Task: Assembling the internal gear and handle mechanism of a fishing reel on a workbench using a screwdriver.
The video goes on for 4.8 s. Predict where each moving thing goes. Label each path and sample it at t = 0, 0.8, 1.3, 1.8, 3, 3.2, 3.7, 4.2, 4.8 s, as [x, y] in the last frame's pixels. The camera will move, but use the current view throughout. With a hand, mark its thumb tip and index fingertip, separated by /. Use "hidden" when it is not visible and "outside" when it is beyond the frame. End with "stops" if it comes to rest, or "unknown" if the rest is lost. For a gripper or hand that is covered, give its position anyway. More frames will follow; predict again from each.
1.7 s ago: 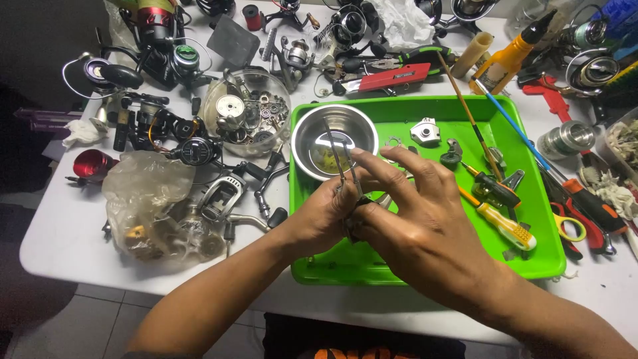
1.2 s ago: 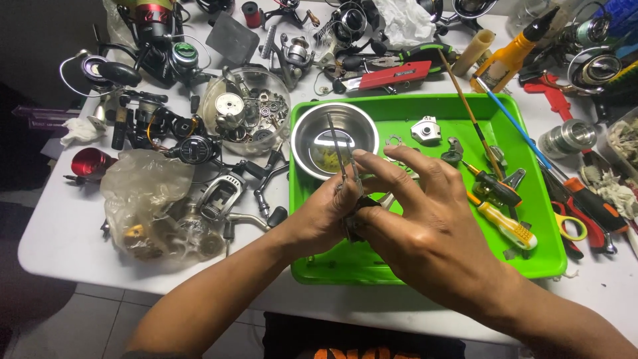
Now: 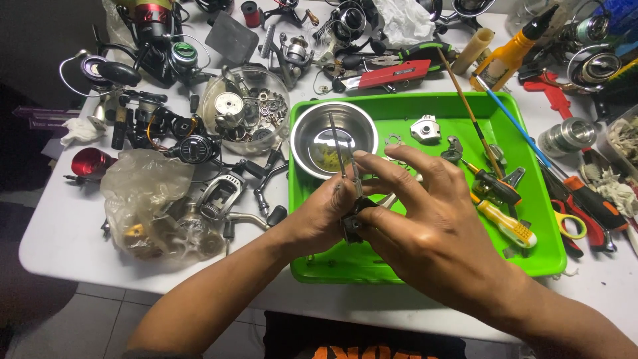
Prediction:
open fishing reel body with shaft and silver foot: [357, 213] [355, 214] [359, 213] [357, 214] [355, 216] [356, 216] [356, 215] [356, 215] [323, 179]
left hand: [348, 184]/[396, 162] [347, 185]/[396, 161] [344, 174]/[391, 168] [342, 181]/[394, 163] [345, 182]/[404, 172] [343, 183]/[397, 166] [349, 183]/[406, 174] [343, 183]/[404, 172] [279, 144]/[340, 131]
right hand: [361, 218]/[369, 223] [363, 215]/[371, 215] [368, 220]/[386, 219] [370, 219]/[384, 220] [363, 217]/[375, 225] [366, 216]/[375, 224] [363, 216]/[365, 218] [355, 219]/[359, 215] [388, 232]/[400, 223]

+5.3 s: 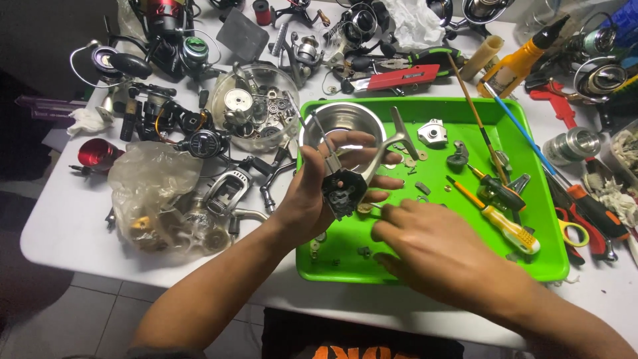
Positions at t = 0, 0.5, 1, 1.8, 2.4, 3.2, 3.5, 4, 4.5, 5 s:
open fishing reel body with shaft and silver foot: [343, 187] [370, 203] [370, 201] [370, 201] [370, 200] [370, 216] [371, 216] [370, 217] [372, 218] [342, 189]
left hand: [307, 155]/[370, 144] [357, 185]/[399, 172] [363, 186]/[399, 173] [370, 186]/[398, 173] [370, 186]/[400, 173] [369, 185]/[407, 179] [372, 186]/[409, 181] [370, 187]/[406, 178] [362, 193]/[409, 180] [309, 135]/[374, 148]
right hand: [381, 263]/[388, 244] [368, 221]/[384, 224] [367, 214]/[390, 230] [368, 217]/[387, 228] [371, 216]/[387, 227] [381, 220]/[397, 230] [378, 222]/[396, 231] [379, 221]/[393, 228] [372, 234]/[397, 230] [420, 217]/[430, 217]

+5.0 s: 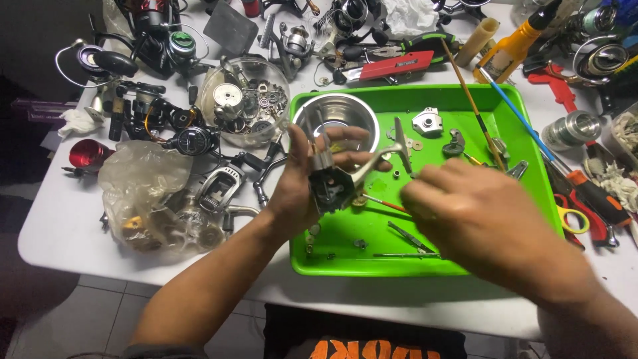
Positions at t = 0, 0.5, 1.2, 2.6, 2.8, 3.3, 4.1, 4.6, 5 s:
open fishing reel body with shaft and silver foot: [331, 183] [332, 185] [368, 239] [336, 180] [337, 180] [358, 202] stops
left hand: [295, 128]/[364, 140] [295, 129]/[363, 137] [371, 188]/[407, 215] [301, 127]/[358, 144] [304, 128]/[360, 143] [346, 169]/[384, 168] [341, 159]/[387, 167] [328, 147]/[387, 169] [325, 146]/[386, 167]
right hand: [413, 209]/[423, 209] [376, 234]/[377, 235] [385, 162]/[382, 164] [374, 233]/[373, 232] [374, 240]/[371, 229] [368, 217]/[371, 209] [371, 210]/[380, 225] [369, 209]/[381, 226] [367, 218]/[374, 215]

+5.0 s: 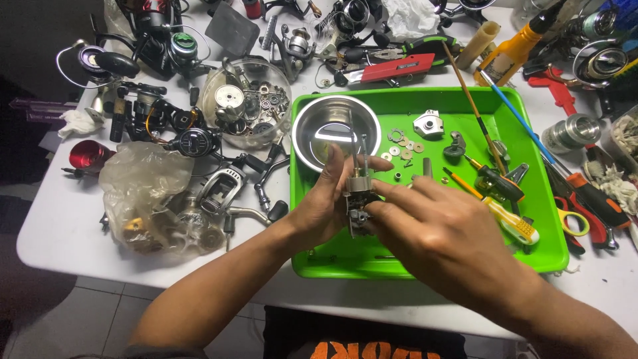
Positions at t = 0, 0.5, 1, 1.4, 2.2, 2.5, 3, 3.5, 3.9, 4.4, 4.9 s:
open fishing reel body with shaft and silver foot: [360, 203] [362, 207] [374, 234] [374, 237] [383, 202] stops
left hand: [329, 148]/[389, 168] [333, 155]/[394, 169] [389, 227]/[407, 201] [381, 210]/[406, 200] [367, 221]/[403, 163] [374, 212]/[402, 161] [386, 216]/[404, 162] [389, 216]/[406, 165] [389, 216]/[406, 165] [387, 215]/[404, 162] [382, 221]/[406, 166]
right hand: [371, 220]/[378, 217] [368, 224]/[381, 209] [393, 157]/[376, 125] [389, 160]/[370, 142] [416, 126]/[409, 127] [421, 126]/[418, 129] [423, 122]/[422, 132] [421, 126]/[420, 134] [419, 129]/[421, 139] [415, 128]/[416, 138] [416, 127]/[414, 138]

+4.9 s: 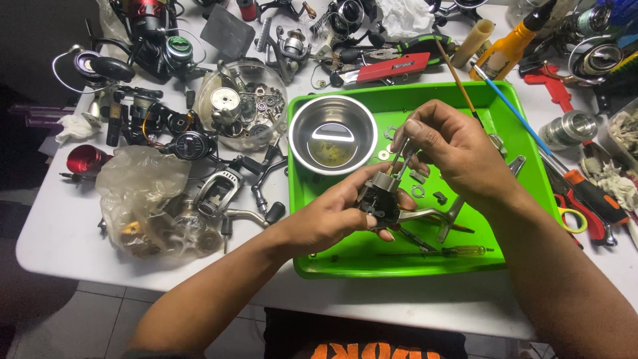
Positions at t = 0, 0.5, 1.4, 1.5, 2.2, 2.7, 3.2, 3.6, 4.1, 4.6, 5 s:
open fishing reel body with shaft and silver foot: [380, 201] [321, 154] [302, 136] [299, 135] [277, 122] [273, 121] [271, 113] [261, 107] [293, 123] [295, 125] [273, 113]
left hand: [376, 220]/[399, 164] [298, 135]/[312, 122] [263, 108]/[299, 103] [254, 107]/[296, 101] [215, 99]/[271, 83] [207, 97]/[268, 80] [206, 94]/[263, 76] [192, 90]/[254, 61] [238, 103]/[295, 85] [236, 105]/[296, 79] [193, 96]/[267, 60]
right hand: [408, 125]/[406, 137] [479, 99]/[483, 108] [529, 161]/[536, 151] [582, 162]/[598, 152] unknown

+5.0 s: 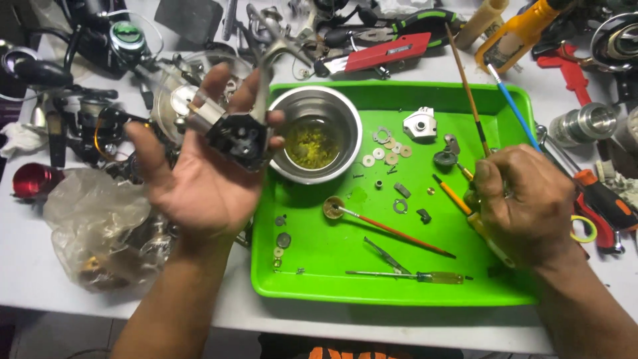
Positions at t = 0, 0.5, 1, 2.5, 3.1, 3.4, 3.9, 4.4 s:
open fishing reel body with shaft and silver foot: [237, 137] [246, 143] [264, 146] [236, 155] [260, 163] [280, 174] [320, 205] [317, 216]
metal tweezers: [386, 256] [386, 256] [386, 256] [386, 256] [375, 259] [373, 259] [381, 265] [381, 265]
left hand: [128, 128]/[225, 69] [162, 135]/[230, 87] [208, 129]/[260, 96] [162, 128]/[237, 97] [196, 131]/[264, 110] [223, 137]/[290, 125] [332, 200]/[339, 190] [342, 210]/[351, 201]
right hand: [483, 166]/[486, 185] [481, 166]/[486, 159] [484, 159]/[473, 154] [465, 167]/[470, 169] [404, 275]/[409, 271] [399, 279]/[403, 279] [402, 253]/[400, 246] [356, 206]/[354, 200]

